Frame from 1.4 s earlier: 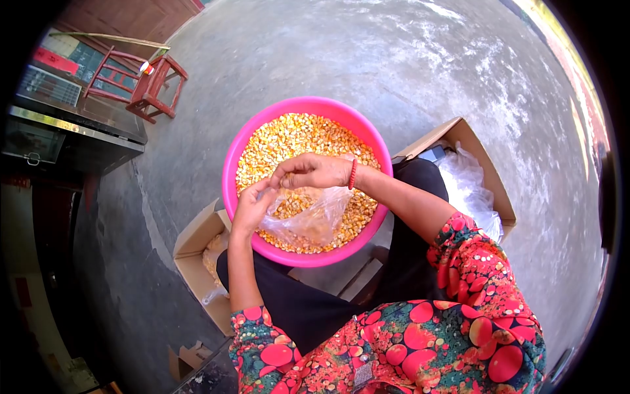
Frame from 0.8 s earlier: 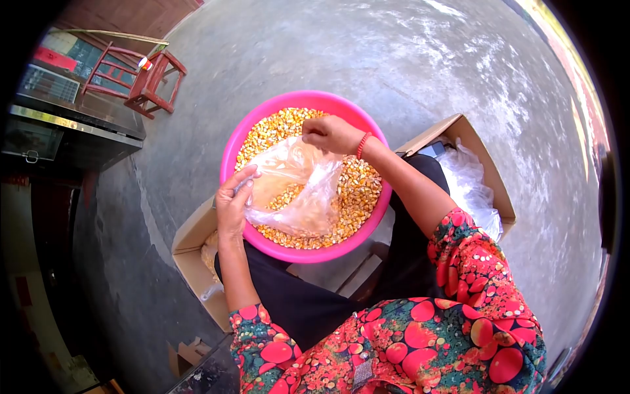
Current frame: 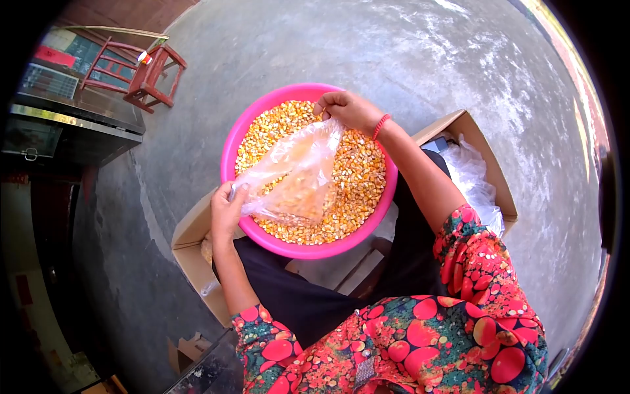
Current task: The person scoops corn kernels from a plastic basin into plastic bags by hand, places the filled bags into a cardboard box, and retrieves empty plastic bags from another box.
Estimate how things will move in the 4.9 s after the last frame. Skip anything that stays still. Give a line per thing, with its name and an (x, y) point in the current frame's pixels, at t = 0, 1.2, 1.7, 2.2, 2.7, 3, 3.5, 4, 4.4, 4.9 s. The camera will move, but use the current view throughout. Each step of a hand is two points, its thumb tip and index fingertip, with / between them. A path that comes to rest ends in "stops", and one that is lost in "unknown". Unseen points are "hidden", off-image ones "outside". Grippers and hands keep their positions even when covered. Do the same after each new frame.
clear plastic bag of corn kernels: (293, 179) (293, 172) (288, 190) (331, 190) (265, 194) (262, 201) (247, 216) (196, 223) (164, 296) (234, 280)
left hand: (246, 187)/(245, 184) (231, 195)/(225, 185) (156, 233)/(146, 228) (317, 218)/(243, 155) (298, 197)/(281, 182) (315, 201)/(302, 188) (235, 189)/(257, 190) (193, 195)/(214, 189) (166, 278)/(173, 272) (237, 293)/(231, 289)
right hand: (329, 110)/(317, 114) (326, 107)/(322, 105) (328, 105)/(311, 99) (311, 172)/(297, 170) (319, 181)/(295, 151) (298, 186)/(287, 183) (286, 154)/(278, 178) (267, 189)/(248, 166) (288, 148)/(275, 152) (287, 157)/(277, 162)

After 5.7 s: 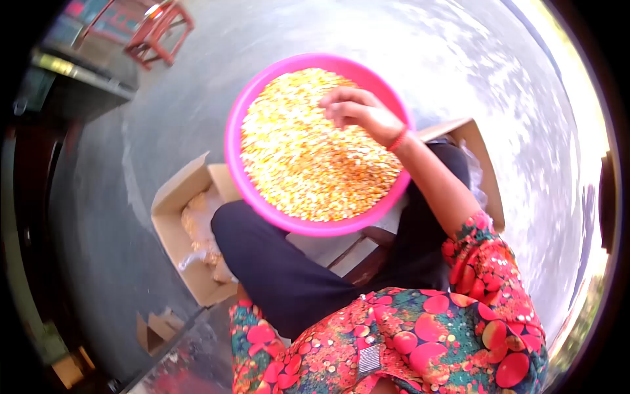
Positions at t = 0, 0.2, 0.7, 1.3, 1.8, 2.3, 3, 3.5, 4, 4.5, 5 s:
empty clear plastic bag: hidden hidden hidden hidden hidden hidden (482, 221) (497, 226) (505, 217) (526, 205) (552, 106)
left hand: (248, 250)/(251, 248) (249, 242)/(253, 241) (253, 227)/(256, 226) (215, 216)/(220, 210) (265, 128)/(270, 121) (269, 131)/(273, 123) (289, 146)/(291, 139) (283, 147)/(287, 138) (280, 150)/(282, 141) (269, 148)/(274, 140) (280, 138)/(285, 126)
right hand: (332, 108)/(322, 108) (327, 123)/(320, 123) (422, 115)/(415, 108) (463, 243)/(462, 240) (440, 226)/(443, 221) (462, 225)/(463, 221) (494, 215)/(494, 215) (523, 211)/(520, 208) (535, 203)/(531, 200) (556, 190)/(553, 186) (548, 60)/(544, 51)

